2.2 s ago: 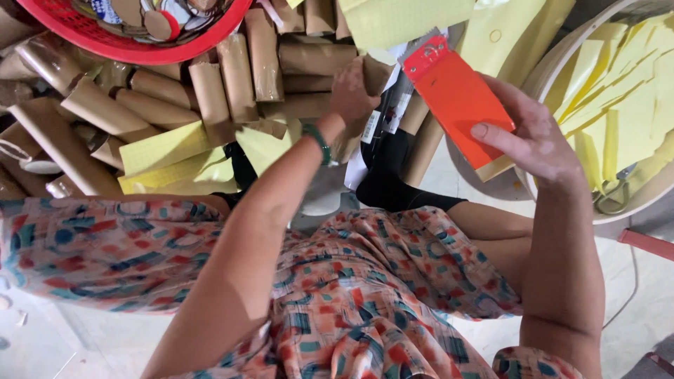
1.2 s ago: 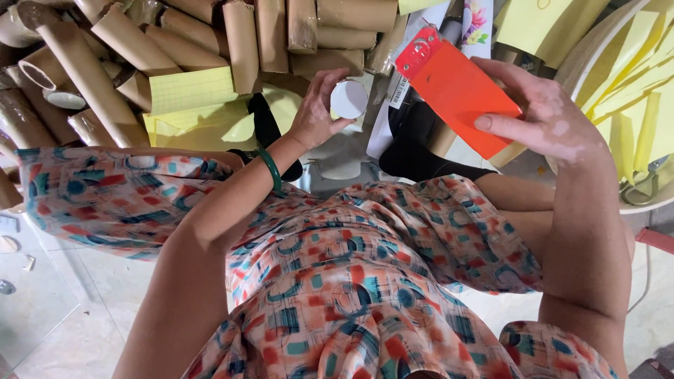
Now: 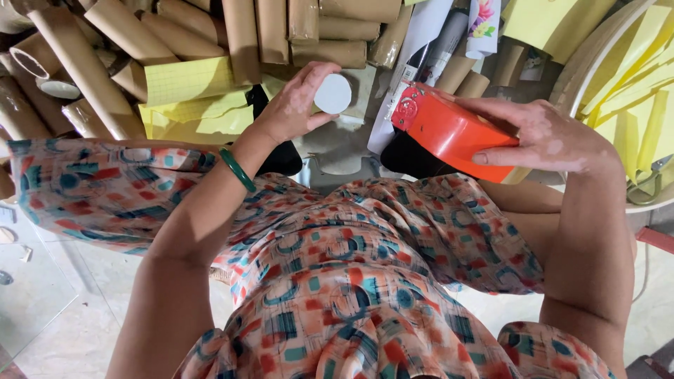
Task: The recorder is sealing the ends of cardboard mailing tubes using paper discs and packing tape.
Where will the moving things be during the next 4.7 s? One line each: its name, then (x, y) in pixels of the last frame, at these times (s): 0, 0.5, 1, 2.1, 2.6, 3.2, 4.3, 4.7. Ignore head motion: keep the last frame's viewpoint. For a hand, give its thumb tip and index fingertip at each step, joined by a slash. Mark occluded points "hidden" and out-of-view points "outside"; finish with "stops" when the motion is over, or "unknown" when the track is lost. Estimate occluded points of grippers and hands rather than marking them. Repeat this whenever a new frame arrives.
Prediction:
orange tape dispenser with tape roll: (457, 134) (450, 136) (449, 137) (433, 139) (416, 137) (457, 148) (405, 134) (420, 91)
long cardboard tube with white end disc: (333, 97) (329, 98) (336, 93) (340, 98) (341, 98) (342, 97) (352, 96) (336, 78)
left hand: (337, 115)/(337, 66) (333, 121)/(332, 60) (341, 114)/(335, 63) (336, 121)/(336, 64) (348, 90)/(359, 83) (289, 65)/(295, 72) (370, 89)/(363, 76) (356, 77)/(340, 53)
right hand: (473, 155)/(462, 100) (471, 160)/(452, 105) (467, 163)/(446, 104) (455, 166)/(436, 112) (444, 176)/(428, 103) (482, 173)/(458, 124) (405, 163)/(399, 109) (396, 133)/(400, 79)

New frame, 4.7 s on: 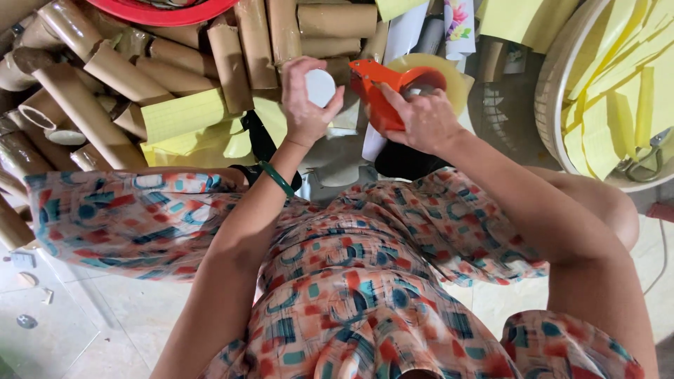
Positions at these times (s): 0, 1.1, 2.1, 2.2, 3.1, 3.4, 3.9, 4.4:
orange tape dispenser with tape roll: (405, 93) (356, 49) stops
long cardboard tube with white end disc: (320, 91) (333, 100) (429, 56) (433, 54) (142, 45) outside stops
white floral-printed tube: (459, 26) (459, 26) (459, 26) (459, 26) (459, 26) (462, 14) (445, 20) (414, 35)
left hand: (340, 87)/(321, 67) (354, 90)/(336, 66) (376, 122)/(358, 64) (380, 122)/(361, 86) (392, 75)/outside (386, 83)/(390, 51) (376, 80)/(378, 63) (383, 61)/(382, 47)
right hand: (387, 136)/(385, 84) (308, 64)/(301, 21) outside outside (490, 15)/(479, 16) (456, 37)/(476, 30) (427, 46)/(456, 28) (409, 61)/(404, 58)

